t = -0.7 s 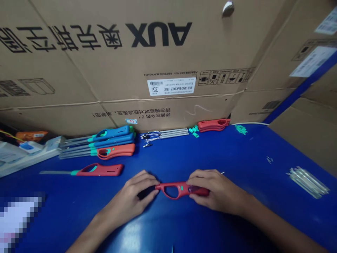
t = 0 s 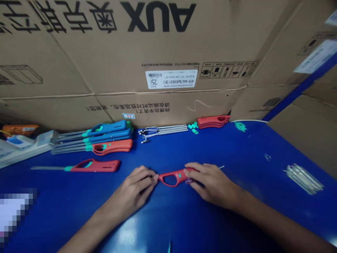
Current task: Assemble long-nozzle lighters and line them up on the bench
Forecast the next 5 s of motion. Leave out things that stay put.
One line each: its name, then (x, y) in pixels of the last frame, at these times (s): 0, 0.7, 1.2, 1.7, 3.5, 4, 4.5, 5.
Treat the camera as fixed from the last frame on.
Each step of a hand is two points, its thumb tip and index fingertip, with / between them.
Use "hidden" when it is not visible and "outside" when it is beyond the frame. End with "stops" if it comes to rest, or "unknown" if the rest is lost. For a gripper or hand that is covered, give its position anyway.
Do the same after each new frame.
red lighter casing half with green switch: (179, 176) (162, 160) (186, 167) (220, 139) (215, 130) stops
hollow red lighter casing half: (179, 181) (162, 165) (184, 171) (219, 142) (215, 133) stops
small screwdriver with clear purple handle: (203, 175) (187, 181) (190, 186) stops
green plastic trigger piece: (170, 247) (170, 247) hidden hidden hidden (161, 222) (225, 167) (244, 133)
red long-nozzle lighter: (90, 167) (90, 167) (90, 167) (90, 167) (90, 167) (90, 167) (90, 167) (97, 167)
left hand: (156, 183)/(162, 183) (136, 157)/(142, 153) (177, 147)/(185, 139) (191, 189)/(196, 180) (177, 193)/(185, 183) (163, 229)/(165, 226) (227, 169)/(216, 149) (118, 170)/(120, 165)
right hand: (191, 181)/(183, 177) (175, 182)/(174, 173) (189, 164)/(190, 171) (221, 131)/(228, 136) (211, 138)/(216, 144) (179, 177)/(185, 181) (220, 168)/(212, 162) (236, 130)/(240, 133)

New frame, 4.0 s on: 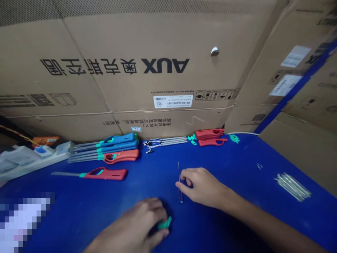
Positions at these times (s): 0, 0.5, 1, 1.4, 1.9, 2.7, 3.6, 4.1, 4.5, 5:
red lighter casing half with green switch: (212, 142) (212, 142) (212, 142) (212, 142) (212, 142) (212, 142) (212, 142) (209, 141) (213, 148) (230, 149)
hollow red lighter casing half: (212, 144) (212, 144) (212, 144) (212, 144) (212, 144) (212, 144) (212, 144) (209, 143) (213, 150) (230, 152)
small screwdriver with clear purple handle: (180, 186) (180, 186) (180, 186) (180, 186) (180, 186) (210, 195) (204, 191) (208, 200) stops
green plastic trigger piece: (165, 224) (219, 172) (237, 144) (233, 142) hidden hidden hidden hidden hidden hidden
red long-nozzle lighter: (101, 174) (101, 174) (108, 173) (109, 176) (166, 189) (170, 188) (165, 194) (160, 191) (164, 191) (169, 190)
small green nozzle collar: (83, 175) (83, 175) (85, 174) hidden hidden hidden (143, 198) (146, 198) hidden hidden
left hand: (167, 228)/(168, 226) (219, 173)/(211, 157) (128, 175)/(129, 171) (112, 179)/(118, 177) (169, 192)/(171, 193) (164, 194)/(166, 193) (196, 197)/(192, 186) (207, 194)/(207, 184) (204, 175)/(206, 171) (220, 158)/(220, 157)
right hand: (180, 182)/(185, 186) (214, 173)/(208, 169) (230, 142)/(234, 144) (233, 144)/(231, 144) (219, 146)/(217, 146) (221, 197)/(210, 199) (206, 198)/(194, 179) (218, 146)/(214, 144) (223, 154)/(218, 146) (234, 156)/(232, 151)

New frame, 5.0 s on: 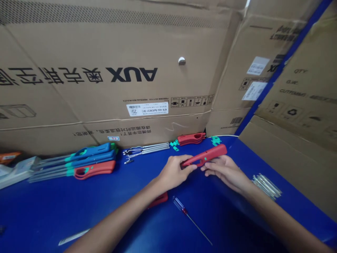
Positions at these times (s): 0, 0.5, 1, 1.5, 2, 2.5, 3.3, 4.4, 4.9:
red lighter casing half with green switch: (205, 156) (199, 153) (197, 146) stops
hollow red lighter casing half: (206, 159) (199, 156) (197, 149) stops
small screwdriver with clear purple handle: (185, 212) (185, 212) (185, 212) (185, 212) (185, 212) (183, 209) (162, 184) stops
left hand: (195, 166)/(197, 165) (187, 159)/(191, 157) (187, 151)/(188, 151) (186, 151)/(187, 150) (184, 152)/(185, 151) (145, 219)/(148, 190) (149, 215)/(151, 204) stops
right hand: (206, 164)/(206, 158) (208, 155)/(205, 150) (205, 147)/(204, 146) (205, 146)/(203, 145) (204, 147)/(202, 147) (189, 213)/(192, 212) (168, 185)/(168, 183) (162, 182)/(159, 163) (161, 184)/(158, 167)

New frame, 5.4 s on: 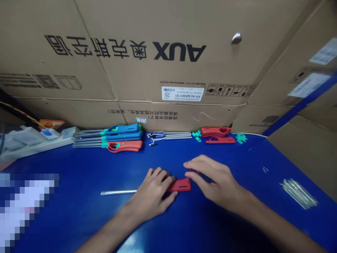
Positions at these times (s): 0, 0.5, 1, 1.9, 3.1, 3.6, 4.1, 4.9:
small screwdriver with clear purple handle: (193, 168) (194, 170) (194, 171) (195, 167) hidden hidden hidden (213, 163)
red long-nozzle lighter: (167, 186) (167, 188) (170, 187) (173, 187) (159, 181) (159, 181) (158, 182) (156, 182)
small green nozzle collar: hidden (142, 190) hidden hidden (145, 180) (145, 180) (144, 182) (144, 183)
left hand: (175, 192)/(175, 183) (190, 195)/(190, 178) (190, 179)/(192, 180) (193, 178)/(191, 180) (186, 199)/(189, 190) (186, 200)/(189, 192) unknown
right hand: (191, 173)/(184, 168) (197, 173)/(185, 163) (197, 172)/(181, 157) (189, 171)/(186, 158) (190, 184)/(186, 183) (187, 183)/(187, 181) (186, 183)/(186, 181) (214, 165)/(212, 156)

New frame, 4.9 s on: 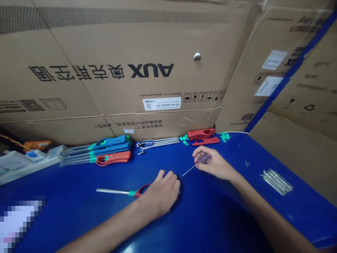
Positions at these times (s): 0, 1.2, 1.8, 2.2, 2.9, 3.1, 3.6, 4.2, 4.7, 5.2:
small screwdriver with clear purple handle: (197, 164) (183, 164) (188, 165) stops
red long-nozzle lighter: (146, 191) (145, 194) (142, 197) (148, 202) (159, 191) (162, 186) (173, 193) (191, 217) (238, 212) (243, 206)
small green nozzle collar: (132, 193) (131, 198) (128, 201) hidden hidden hidden (158, 196) (157, 181) (157, 171) (183, 142)
left hand: (177, 189)/(174, 191) (172, 192)/(174, 191) (172, 184)/(170, 195) (160, 209)/(157, 196) (152, 196)/(152, 200) (155, 194)/(154, 196) (159, 200)/(159, 200) (162, 232)/(157, 235) (160, 173)/(161, 174) (182, 145)/(185, 142)
right hand: (196, 166)/(194, 158) (186, 177)/(182, 178) (173, 192)/(175, 199) (194, 187)/(194, 190) (250, 162)/(249, 163) (232, 165)/(231, 163) (177, 202)/(170, 196) (200, 225)/(196, 225) (239, 219)/(230, 213) (243, 213)/(238, 215)

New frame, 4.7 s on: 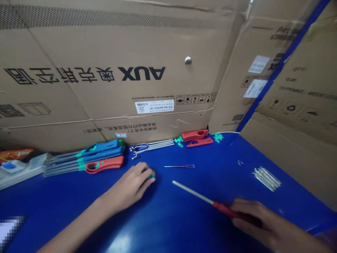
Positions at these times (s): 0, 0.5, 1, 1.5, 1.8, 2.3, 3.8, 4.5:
red long-nozzle lighter: (233, 212) (238, 206) (199, 190) (165, 202) (165, 202) (164, 201) (160, 207) (160, 209)
small green nozzle collar: (152, 176) (178, 144) hidden hidden hidden hidden hidden hidden
left hand: (155, 178)/(156, 179) (177, 148)/(180, 144) (174, 184)/(177, 175) (152, 215)/(153, 213) (151, 214)/(153, 211) (151, 213)/(153, 214) (140, 209)/(144, 208) (162, 212)/(164, 208)
right hand: (234, 220)/(226, 214) (238, 213)/(233, 215) (201, 197)/(195, 197) (165, 211)/(164, 212) (165, 210)/(162, 214) (164, 211)/(160, 207) (177, 189)/(174, 179) (172, 204)/(169, 204)

